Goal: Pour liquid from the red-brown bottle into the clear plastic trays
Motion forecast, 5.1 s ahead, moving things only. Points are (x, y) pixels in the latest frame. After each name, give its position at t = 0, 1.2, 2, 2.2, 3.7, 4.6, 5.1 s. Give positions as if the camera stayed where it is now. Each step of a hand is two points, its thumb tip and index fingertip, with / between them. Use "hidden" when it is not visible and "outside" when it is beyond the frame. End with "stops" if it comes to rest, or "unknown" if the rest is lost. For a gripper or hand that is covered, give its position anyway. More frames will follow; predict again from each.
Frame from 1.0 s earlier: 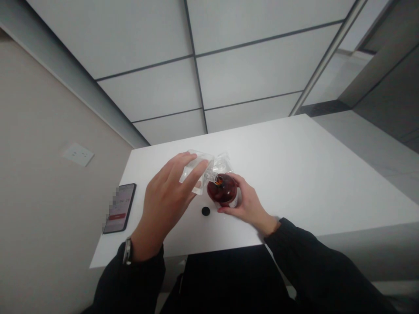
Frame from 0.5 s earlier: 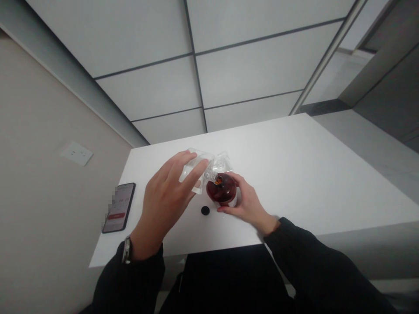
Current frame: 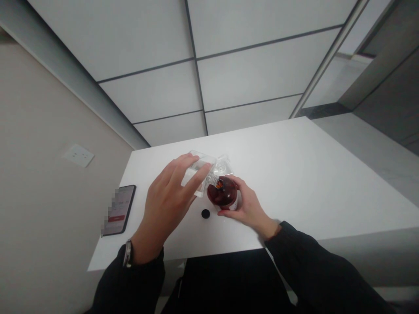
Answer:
clear square container: (199, 174) (205, 170) (205, 170) (205, 170) (206, 171) stops
left hand: (196, 180)/(206, 166) (198, 184)/(215, 173) (196, 183)/(216, 174) (195, 183)/(216, 174) (202, 182)/(218, 175) stops

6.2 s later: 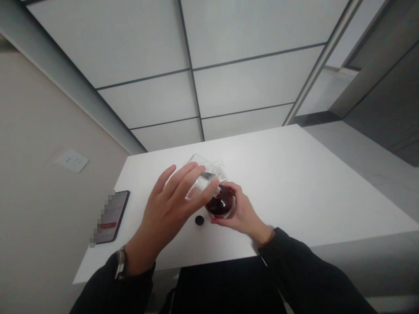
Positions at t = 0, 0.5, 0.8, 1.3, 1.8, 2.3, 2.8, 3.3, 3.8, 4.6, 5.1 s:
clear square container: (202, 175) (203, 176) (204, 176) (205, 176) (206, 176) (207, 176) (209, 176) (210, 176) stops
left hand: (192, 188)/(215, 182) (191, 189)/(217, 183) (191, 190)/(219, 184) (193, 190)/(219, 186) (197, 189)/(221, 186) (198, 191)/(225, 187) (202, 193)/(226, 189) (207, 194)/(230, 192) (209, 194)/(233, 191) (202, 192)/(227, 194) (208, 191)/(225, 194)

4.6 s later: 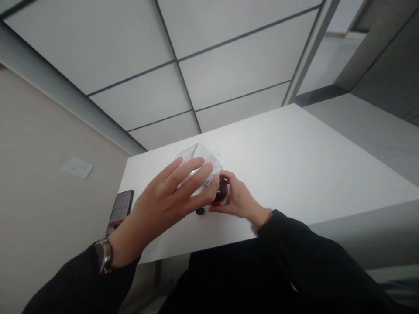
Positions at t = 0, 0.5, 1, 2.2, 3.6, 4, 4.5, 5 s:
clear square container: (198, 167) (199, 166) (200, 167) (202, 168) (204, 167) (206, 167) (203, 168) (184, 172)
left hand: (191, 183)/(214, 182) (196, 182)/(213, 183) (193, 181)/(218, 182) (204, 186)/(225, 182) (209, 185)/(229, 183) (207, 184)/(229, 181) (196, 181)/(216, 179) (191, 186)/(187, 163)

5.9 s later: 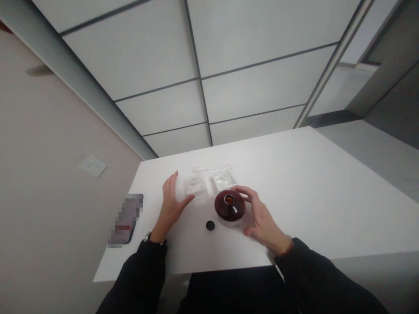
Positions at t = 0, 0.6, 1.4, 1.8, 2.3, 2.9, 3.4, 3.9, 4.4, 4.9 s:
red-brown bottle: (230, 208) (228, 207) (218, 200) stops
clear square container: (223, 180) (224, 179) (245, 172) (239, 175) (232, 176) (232, 177) (231, 177) stops
left hand: (193, 192)/(178, 173) (235, 222)/(227, 192) (227, 214)/(213, 192) stops
right hand: (243, 235)/(236, 190) (225, 193)/(226, 167) (241, 184)/(249, 159) (235, 185)/(242, 159) (232, 184)/(233, 161) (234, 182)/(231, 161) (235, 182)/(232, 165) (232, 184)/(229, 166) (233, 183)/(228, 167) (235, 181)/(225, 167)

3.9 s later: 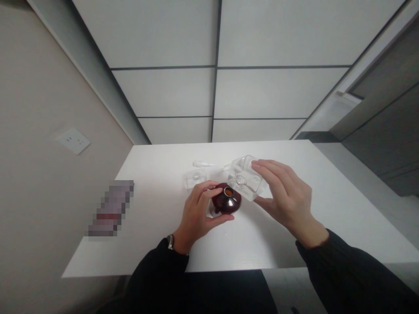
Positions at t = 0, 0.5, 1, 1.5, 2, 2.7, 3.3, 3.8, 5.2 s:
right hand: (246, 185)/(251, 166) (247, 184)/(250, 166) (249, 183)/(248, 167) (249, 182)/(248, 167) (248, 182)/(247, 168) (249, 181)/(246, 170) (247, 182)/(247, 171) (249, 182)/(247, 171) (252, 180)/(243, 176)

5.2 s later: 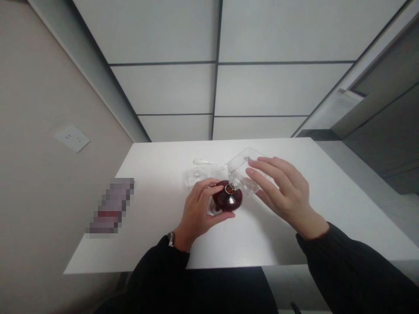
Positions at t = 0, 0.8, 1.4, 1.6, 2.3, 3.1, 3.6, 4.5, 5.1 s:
right hand: (253, 177)/(244, 173) (252, 178)/(242, 174) (250, 178)/(241, 176) (250, 178)/(241, 178) (251, 177)/(242, 178) (253, 176)/(241, 179) (252, 176)/(240, 180) (251, 177)/(237, 181) (248, 177)/(237, 183)

